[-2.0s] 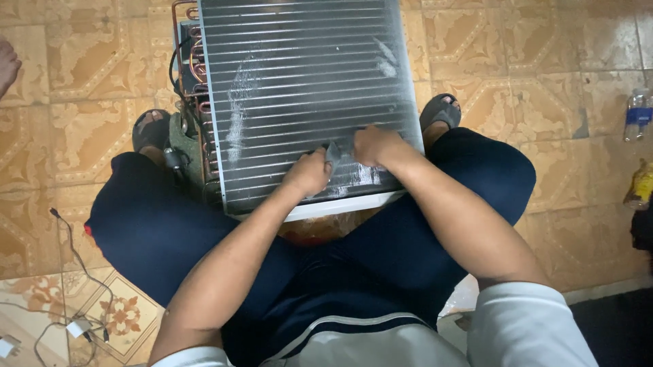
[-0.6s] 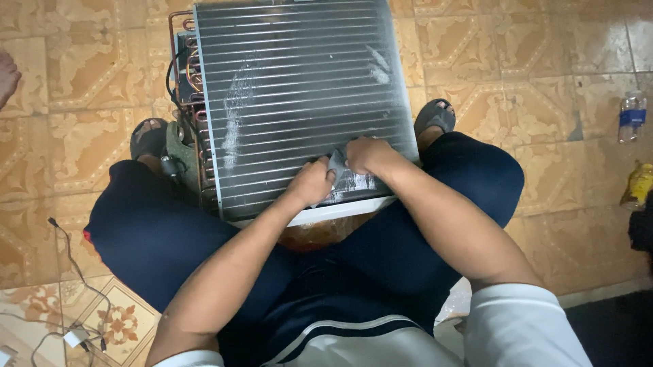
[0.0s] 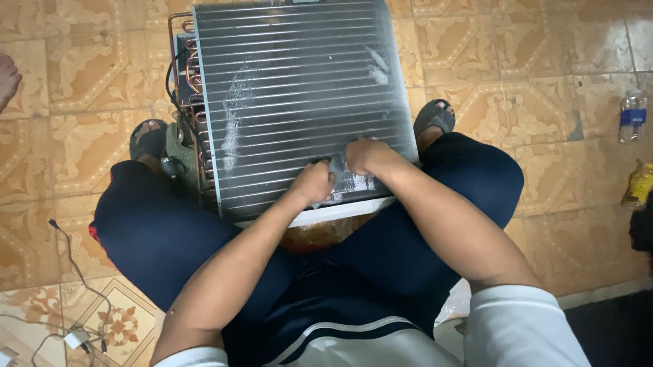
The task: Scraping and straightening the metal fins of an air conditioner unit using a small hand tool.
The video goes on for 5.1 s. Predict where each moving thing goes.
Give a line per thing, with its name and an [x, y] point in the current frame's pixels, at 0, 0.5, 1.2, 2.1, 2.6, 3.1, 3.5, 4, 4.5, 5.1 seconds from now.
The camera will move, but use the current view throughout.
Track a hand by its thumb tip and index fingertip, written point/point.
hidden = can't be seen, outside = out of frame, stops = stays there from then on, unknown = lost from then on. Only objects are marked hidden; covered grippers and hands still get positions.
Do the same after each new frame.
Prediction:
flat gray metal scraper blade: [335, 168] [335, 168] [337, 168] [328, 163] [332, 163] [332, 163] [332, 162] [333, 163] [334, 167] [321, 157]
small dark metal scraper blade: [345, 158] [345, 158] [345, 157] [347, 152] [344, 153] [345, 152] [344, 151] [344, 152] [343, 153] [343, 145]
left hand: [335, 179]/[331, 179] [335, 180]/[331, 178] [338, 180]/[335, 176] [327, 172]/[323, 170] [329, 174]/[325, 165] [330, 173]/[326, 167] [331, 174]/[327, 168] [331, 174]/[327, 170] [336, 173]/[333, 168] [321, 163]/[321, 161]
right hand: [357, 162]/[364, 172] [356, 164]/[365, 173] [352, 164]/[362, 175] [360, 157]/[366, 163] [351, 157]/[359, 164] [352, 155]/[361, 167] [352, 158]/[362, 169] [354, 159]/[361, 169] [351, 162]/[357, 169] [349, 154]/[354, 152]

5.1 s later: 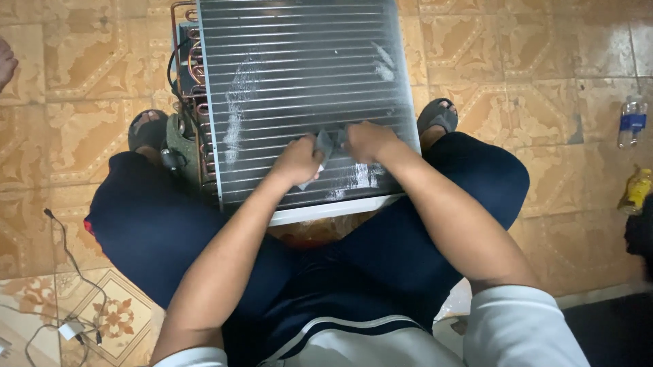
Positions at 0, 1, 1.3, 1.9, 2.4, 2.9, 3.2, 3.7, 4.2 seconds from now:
flat gray metal scraper blade: [320, 152] [327, 167] [328, 167] [329, 167] [330, 166] [328, 165] [329, 165] [329, 173] [326, 166]
small dark metal scraper blade: [343, 140] [340, 157] [341, 157] [339, 156] [339, 155] [338, 155] [338, 155] [337, 155] [338, 148]
left hand: [320, 157]/[319, 155] [324, 173]/[321, 174] [324, 174]/[322, 175] [324, 175]/[321, 178] [325, 176]/[323, 179] [323, 175]/[322, 178] [325, 174]/[323, 174] [332, 169]/[331, 170] [327, 162]/[329, 160]
right hand: [349, 149]/[354, 147] [345, 164]/[360, 175] [346, 166]/[359, 175] [346, 163]/[357, 173] [345, 163]/[357, 173] [350, 166]/[358, 173] [350, 165]/[358, 173] [342, 165]/[353, 173] [343, 157]/[350, 163]

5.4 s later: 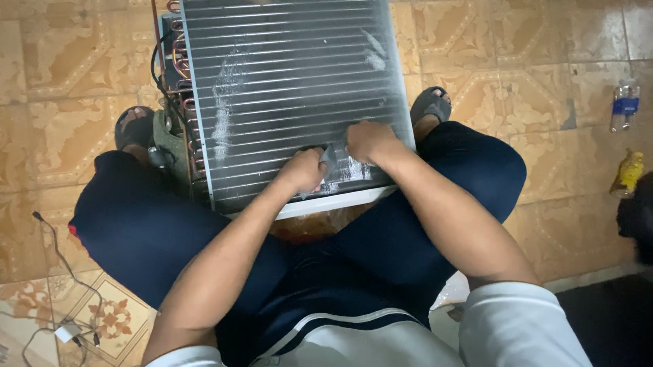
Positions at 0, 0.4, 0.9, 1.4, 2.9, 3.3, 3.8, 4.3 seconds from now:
flat gray metal scraper blade: [326, 162] [347, 169] [348, 170] [350, 171] [360, 162] stops
small dark metal scraper blade: [345, 142] [384, 153] [369, 153] [366, 155] [370, 142] stops
left hand: [324, 168]/[323, 162] [345, 176]/[343, 165] [348, 174]/[347, 168] [348, 174]/[348, 170] [356, 166]/[355, 166] [355, 165]/[355, 165] [355, 165]/[353, 167] [353, 166]/[351, 173]
right hand: [354, 147]/[361, 149] [395, 165]/[401, 164] [375, 164]/[388, 177] [377, 167]/[386, 177] [376, 152]/[387, 153] [377, 153]/[386, 153] [376, 157]/[384, 162] [377, 156]/[386, 164]

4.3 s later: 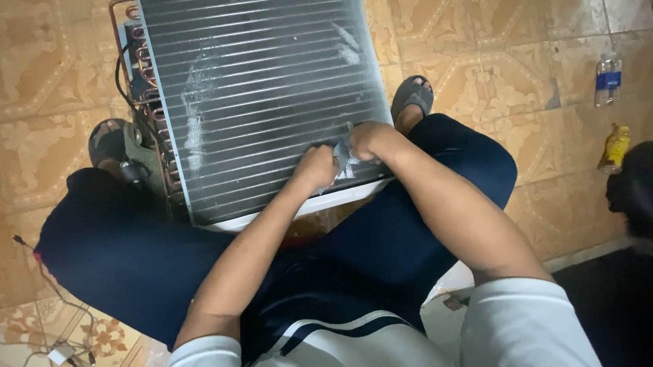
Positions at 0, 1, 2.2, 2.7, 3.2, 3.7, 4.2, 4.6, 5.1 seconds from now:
left hand: [334, 164]/[333, 170] [336, 163]/[334, 162] [336, 162]/[334, 158] [336, 163]/[334, 158] [342, 163]/[347, 159] [343, 161]/[348, 158] [343, 162]/[346, 168] [336, 154]/[341, 152] [335, 161]/[335, 157]

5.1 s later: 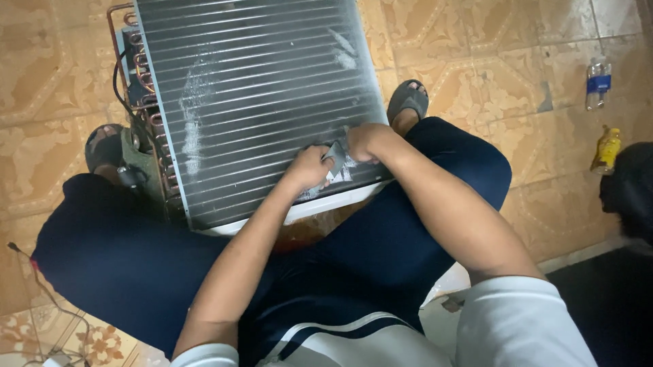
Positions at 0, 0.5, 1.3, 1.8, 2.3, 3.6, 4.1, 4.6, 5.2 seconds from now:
flat gray metal scraper blade: [334, 161] [333, 162] [333, 166] [333, 170] [332, 160] [333, 163] [332, 163] [333, 168] [319, 155]
small dark metal scraper blade: [345, 143] [342, 143] [344, 143] [341, 147] [339, 141] [339, 144] [340, 143] [340, 142] [351, 122]
right hand: [357, 151]/[366, 158] [354, 152]/[363, 159] [348, 154]/[361, 162] [346, 156]/[360, 164] [351, 147]/[360, 151] [356, 154]/[359, 160] [357, 154]/[359, 157] [344, 154]/[358, 160] [359, 135]/[366, 132]

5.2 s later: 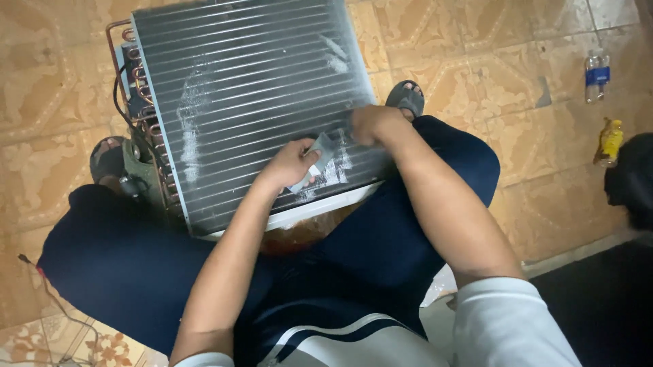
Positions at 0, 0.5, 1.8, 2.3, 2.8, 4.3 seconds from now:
flat gray metal scraper blade: [317, 158] [308, 147] [263, 155] [278, 149] [286, 152] [312, 177]
small dark metal scraper blade: [349, 124] [338, 133] [306, 128] [316, 136] [308, 141] [320, 163]
left hand: [320, 155]/[323, 151] [305, 143]/[311, 138] [244, 178]/[253, 153] [269, 173]/[272, 148] [281, 164]/[276, 149] [304, 190]/[300, 180]
right hand: [357, 137]/[364, 134] [347, 146]/[357, 153] [310, 139]/[319, 136] [321, 153]/[328, 148] [314, 147]/[325, 154] [328, 173]/[332, 164]

